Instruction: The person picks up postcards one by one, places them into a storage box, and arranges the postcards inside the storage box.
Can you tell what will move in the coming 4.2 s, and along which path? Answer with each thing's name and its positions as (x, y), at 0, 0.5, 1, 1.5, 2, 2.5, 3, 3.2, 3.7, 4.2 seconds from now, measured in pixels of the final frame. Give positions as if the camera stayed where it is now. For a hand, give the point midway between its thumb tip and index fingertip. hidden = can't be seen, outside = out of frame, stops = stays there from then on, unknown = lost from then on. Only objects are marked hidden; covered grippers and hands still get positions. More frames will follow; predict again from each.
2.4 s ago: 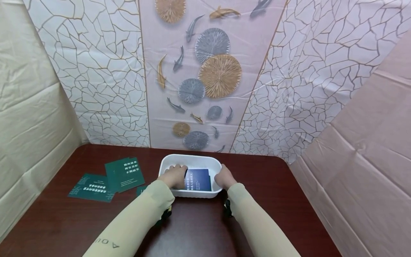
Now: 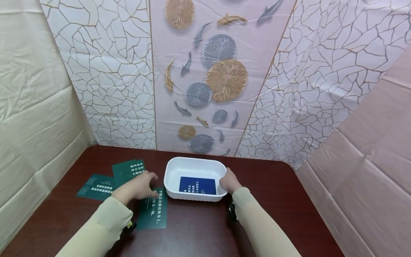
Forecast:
green postcard with two long text lines: (153, 208) (153, 210) (154, 210) (153, 210) (153, 212) (152, 216) (150, 219) (150, 220) (154, 213) (165, 188)
left hand: (163, 186) (164, 194) (164, 196) (163, 196) (161, 198) (157, 199) (152, 199) (151, 199) (152, 192) (157, 176)

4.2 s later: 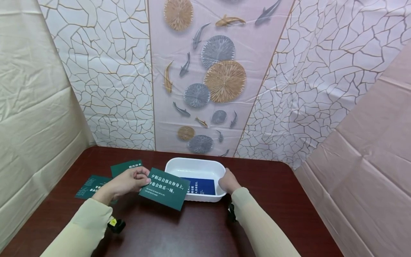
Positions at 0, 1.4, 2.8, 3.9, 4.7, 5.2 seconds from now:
green postcard with two long text lines: (164, 188) (194, 174) (198, 183) (199, 187) stops
left hand: (156, 177) (190, 166) (192, 179) (194, 185) (194, 173) (173, 155)

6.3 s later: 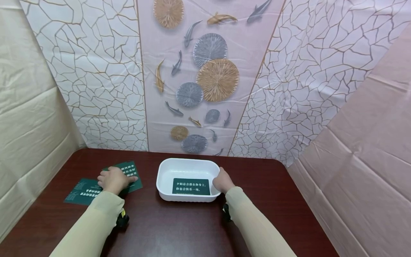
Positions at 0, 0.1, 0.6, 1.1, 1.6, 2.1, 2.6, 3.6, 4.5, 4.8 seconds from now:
green postcard with three short text lines: (127, 176) (126, 176) (127, 176) (128, 176) (130, 175) (133, 174) (137, 160) (181, 157) (189, 176) (190, 178)
left hand: (129, 174) (129, 175) (128, 177) (128, 177) (128, 174) (128, 170) (131, 156) (175, 150) (187, 166) (186, 171)

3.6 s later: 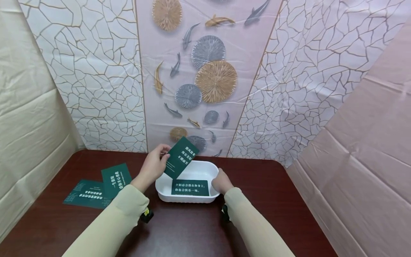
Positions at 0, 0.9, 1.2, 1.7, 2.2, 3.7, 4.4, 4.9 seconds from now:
green postcard with three short text lines: (180, 158) (188, 177) (189, 179) (190, 182) (192, 185) stops
left hand: (174, 151) (186, 167) (185, 172) (186, 175) (188, 177) (189, 181) (169, 154) (135, 166)

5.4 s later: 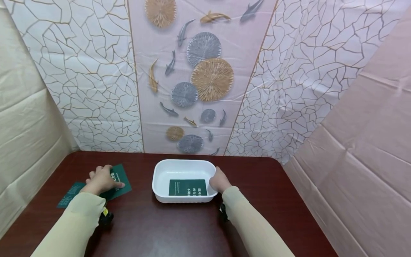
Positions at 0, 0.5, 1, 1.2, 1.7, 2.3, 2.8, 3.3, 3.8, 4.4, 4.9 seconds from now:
green postcard with two bold text lines: (116, 181) (116, 180) (116, 183) (117, 183) (117, 184) (118, 189) (120, 195) (128, 186) (129, 175) (135, 163) (151, 162)
left hand: (123, 175) (121, 176) (119, 178) (119, 178) (120, 176) (120, 176) (119, 179) (124, 171) (121, 161) (123, 150) (140, 150)

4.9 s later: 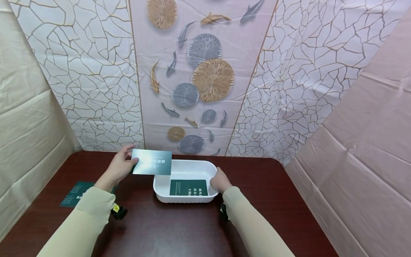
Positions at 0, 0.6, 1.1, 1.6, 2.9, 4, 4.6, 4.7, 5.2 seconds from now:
green postcard with two bold text lines: (152, 162) (171, 166) (184, 172) (187, 178) (190, 185) stops
left hand: (141, 150) (163, 156) (180, 161) (183, 169) (186, 179) (187, 184) (188, 174) (186, 170) (152, 163)

